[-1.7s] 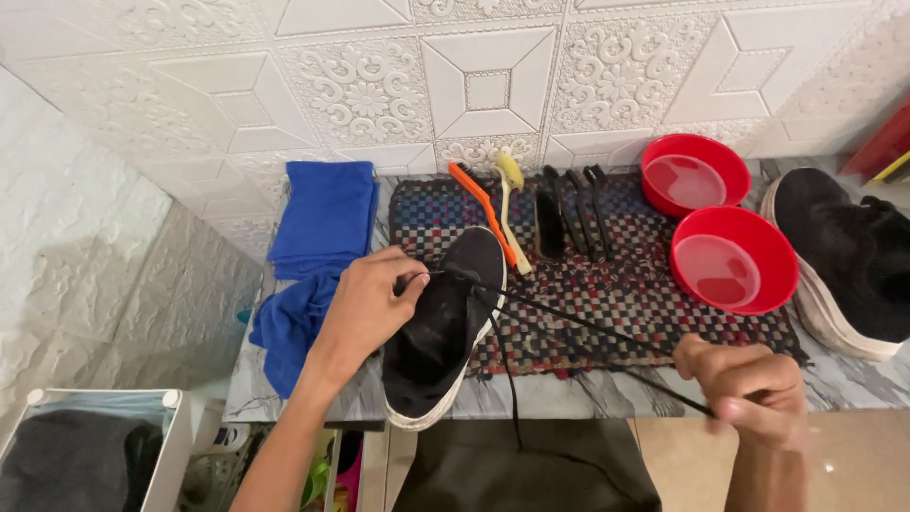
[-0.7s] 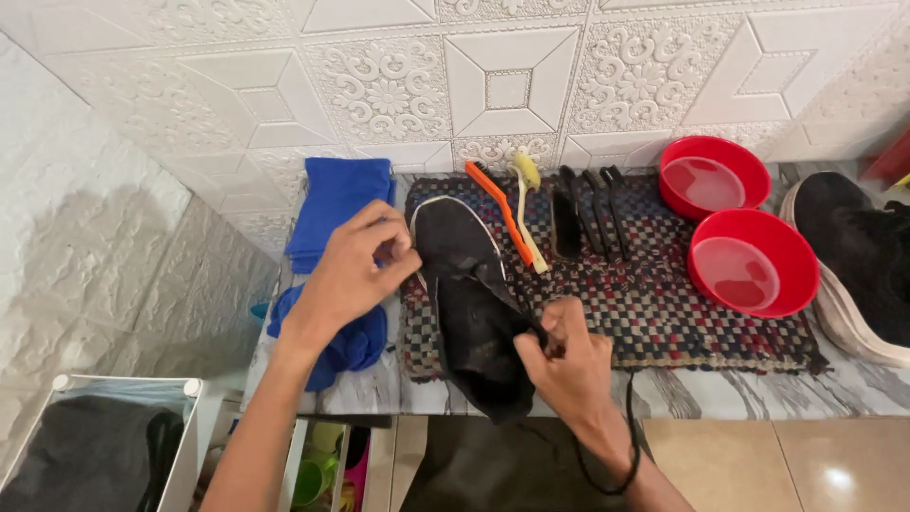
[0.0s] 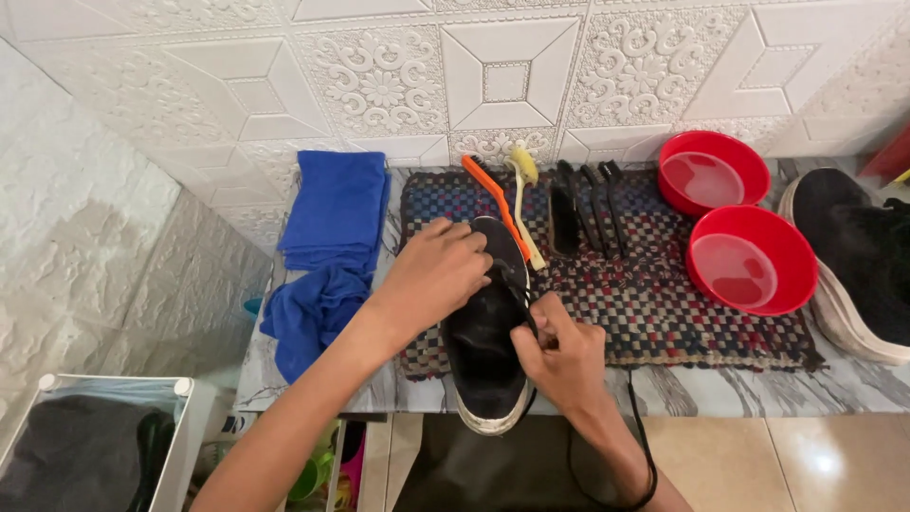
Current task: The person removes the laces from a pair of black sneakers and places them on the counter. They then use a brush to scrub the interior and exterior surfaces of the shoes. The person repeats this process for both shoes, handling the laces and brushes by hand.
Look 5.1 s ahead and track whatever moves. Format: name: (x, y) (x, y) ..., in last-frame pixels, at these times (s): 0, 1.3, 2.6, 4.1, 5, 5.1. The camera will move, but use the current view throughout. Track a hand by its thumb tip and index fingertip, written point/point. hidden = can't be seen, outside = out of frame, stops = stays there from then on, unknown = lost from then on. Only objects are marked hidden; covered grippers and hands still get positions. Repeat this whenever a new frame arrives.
black sneaker with white sole: (486, 327) (520, 308) (513, 320) (511, 340) stops
black shoelace: (633, 462) (553, 302) (424, 269) (396, 176) (449, 229) (412, 166)
left hand: (488, 279)/(474, 269) (504, 287)/(501, 265) (420, 235)/(428, 242) (330, 109)/(341, 110) (449, 157)/(466, 162) (408, 130)/(409, 134)
right hand: (532, 324)/(535, 331) (562, 333)/(574, 359) (559, 315)/(568, 312) (559, 361)/(566, 349) (557, 345)/(559, 337) (557, 343)/(562, 338)

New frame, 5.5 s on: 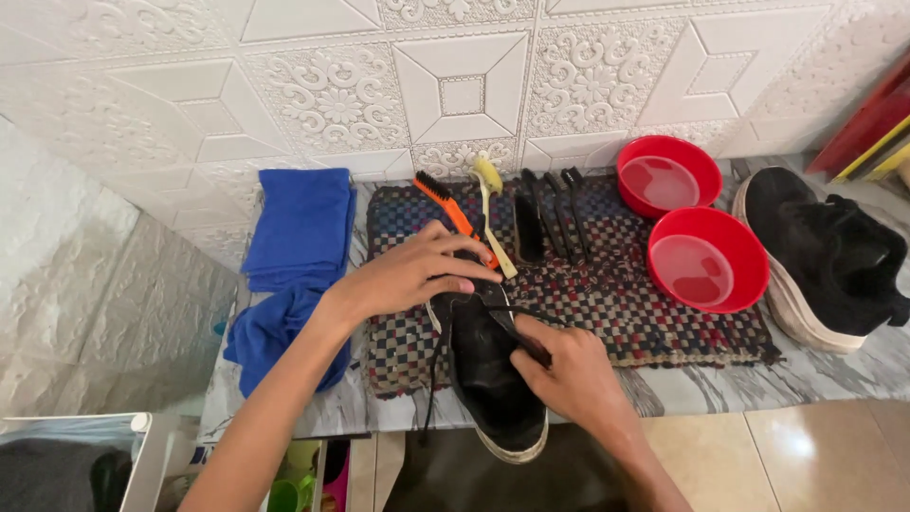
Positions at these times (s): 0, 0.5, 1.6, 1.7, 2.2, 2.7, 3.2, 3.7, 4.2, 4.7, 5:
black shoelace: (438, 334) (424, 254) (446, 319) (442, 275) (409, 293) (312, 232) (388, 282) (354, 276) (448, 278) (614, 240) outside
left hand: (471, 286)/(500, 283) (417, 187)/(417, 191) (466, 268)/(484, 264) (447, 215)/(453, 216) (428, 303)/(438, 297) (274, 207)/(278, 202) (411, 312)/(433, 302) (359, 260)/(344, 289) (464, 242)/(454, 275) (564, 296)/(596, 236) (480, 282)/(502, 261)
right hand: (523, 352)/(526, 346) (525, 354)/(523, 342) (522, 351)/(503, 316) (523, 354)/(505, 325) (519, 352)/(524, 354) (526, 355)/(528, 350) (528, 354)/(532, 352) (526, 348)/(536, 351) (427, 341)/(463, 183) (621, 261)/(616, 275) outside

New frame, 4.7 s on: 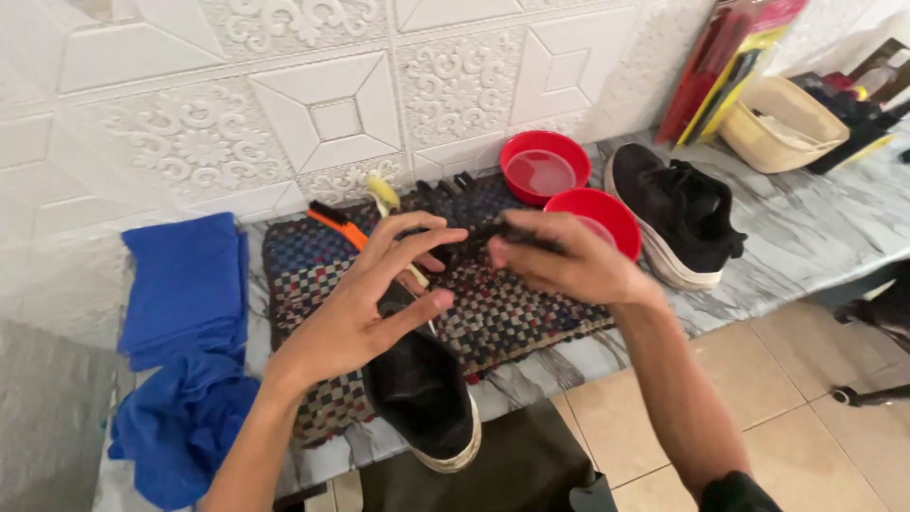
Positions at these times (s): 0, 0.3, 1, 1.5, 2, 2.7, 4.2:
black sneaker with white sole: (673, 213) (673, 213) (673, 213) (678, 214) (668, 159) (258, 306) (363, 307)
black shoelace: (483, 236) (827, 88) (754, 167) (702, 165) stops
black shoelace: (668, 181) (668, 181) (668, 181) (668, 181) (654, 107) (245, 272) (358, 280)
left hand: (449, 298)/(469, 235) (378, 301)/(398, 275) (321, 309)/(334, 293) (360, 341)/(379, 326) (339, 322)/(336, 261) (242, 353)/(197, 283) (366, 355)/(317, 281)
right hand: (500, 253)/(500, 267) (794, 65)/(791, 106) (746, 162)/(741, 165) (729, 199)/(740, 219) (743, 153)/(733, 169) (436, 412)/(436, 330) (753, 251)/(838, 225)

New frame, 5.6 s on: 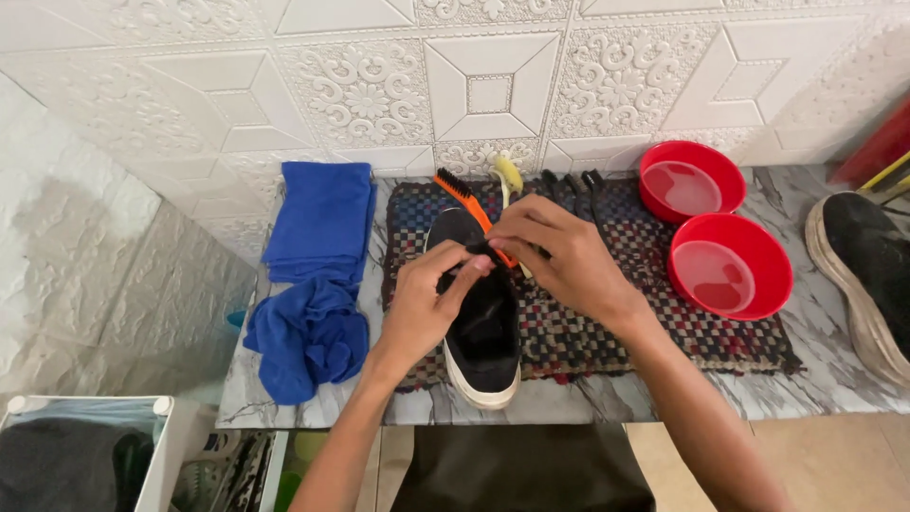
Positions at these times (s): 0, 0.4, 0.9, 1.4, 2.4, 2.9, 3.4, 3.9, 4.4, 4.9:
black shoelace: (481, 252) (490, 254) (507, 234) (504, 268) (432, 265) (469, 270) (432, 277) (508, 265) (461, 279) (517, 280)
left hand: (487, 260)/(492, 275) (477, 254)/(489, 273) (438, 257)/(453, 282) (494, 295)/(495, 283) (383, 243)/(402, 248) (501, 298)/(497, 279) (397, 284)/(391, 263) (434, 310)/(416, 276) (437, 315)/(418, 290) (458, 300)/(473, 274)
right hand: (498, 230)/(487, 229) (517, 234)/(508, 233) (585, 201)/(585, 193) (497, 310)/(522, 299) (523, 305)/(538, 317) (514, 297)/(522, 267) (510, 285)/(484, 265) (543, 244)/(546, 254) (449, 314)/(456, 310) (555, 282)/(568, 271)

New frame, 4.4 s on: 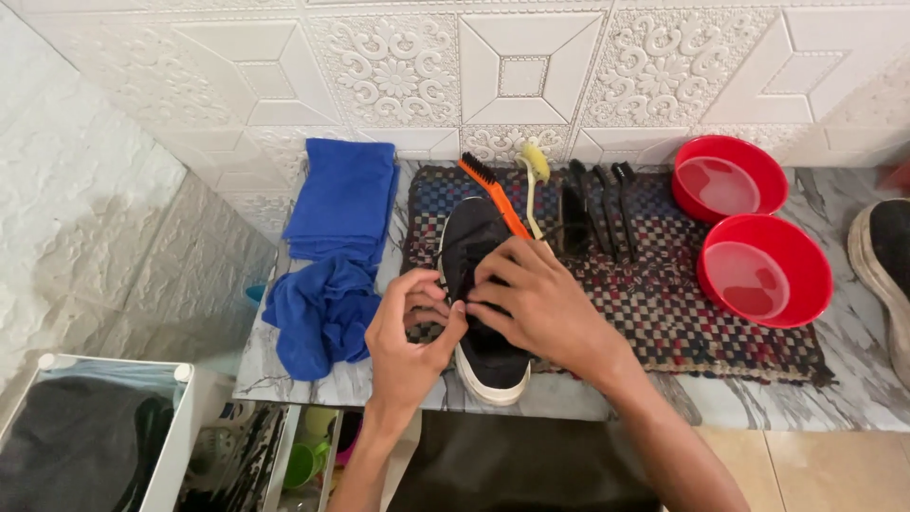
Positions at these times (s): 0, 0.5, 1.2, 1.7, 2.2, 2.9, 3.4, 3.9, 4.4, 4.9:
black shoelace: (481, 267) (539, 271) (484, 261) (426, 238) (479, 254) (395, 259) (523, 256) (548, 263) (475, 265) (460, 275)
left hand: (455, 303)/(436, 276) (477, 288)/(494, 263) (485, 263)/(502, 223) (419, 222)/(414, 228) (497, 272)/(503, 266) (466, 300)/(443, 263) (438, 295)/(443, 279) (428, 299)/(432, 286) (471, 290)/(474, 281) (470, 285)/(455, 293)
right hand: (466, 302)/(474, 298) (578, 275)/(592, 264) (524, 292)/(533, 295) (537, 287)/(543, 294) (526, 289)/(541, 268) (476, 291)/(477, 269) (608, 208)/(580, 238) (790, 179)/(781, 244) (498, 329)/(534, 286) (544, 318)/(548, 304)

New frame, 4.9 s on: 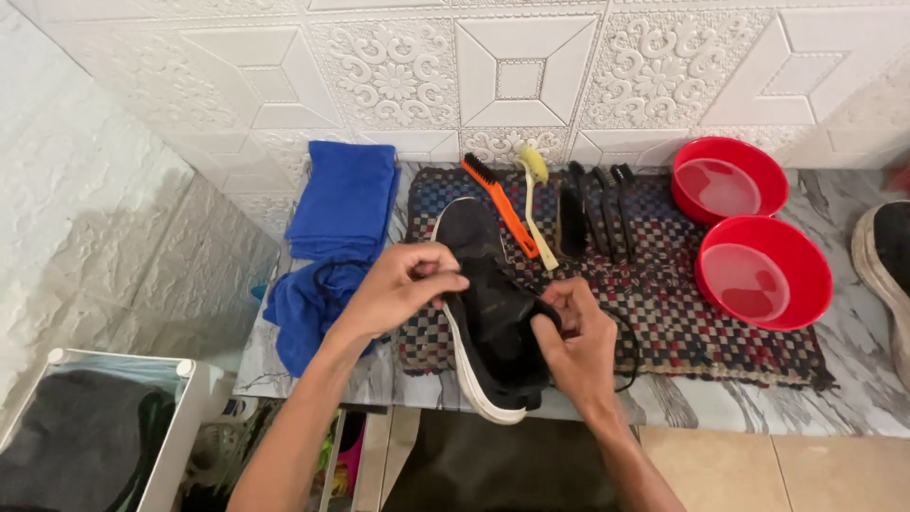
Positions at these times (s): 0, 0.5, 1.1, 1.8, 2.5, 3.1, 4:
black shoelace: (458, 273) (467, 270) (454, 262) (379, 263) (399, 287) (483, 276) (529, 267)
left hand: (468, 283)/(452, 291) (458, 277)/(470, 257) (441, 266)/(458, 247) (334, 272)/(331, 266) (375, 260)/(375, 263) (434, 306)/(449, 275) (427, 300)/(455, 262)
right hand: (542, 317)/(546, 302) (516, 314)/(528, 311) (539, 312)/(543, 309) (530, 312)/(536, 316) (550, 300)/(541, 268) (585, 249)/(551, 260) (716, 195)/(607, 245)

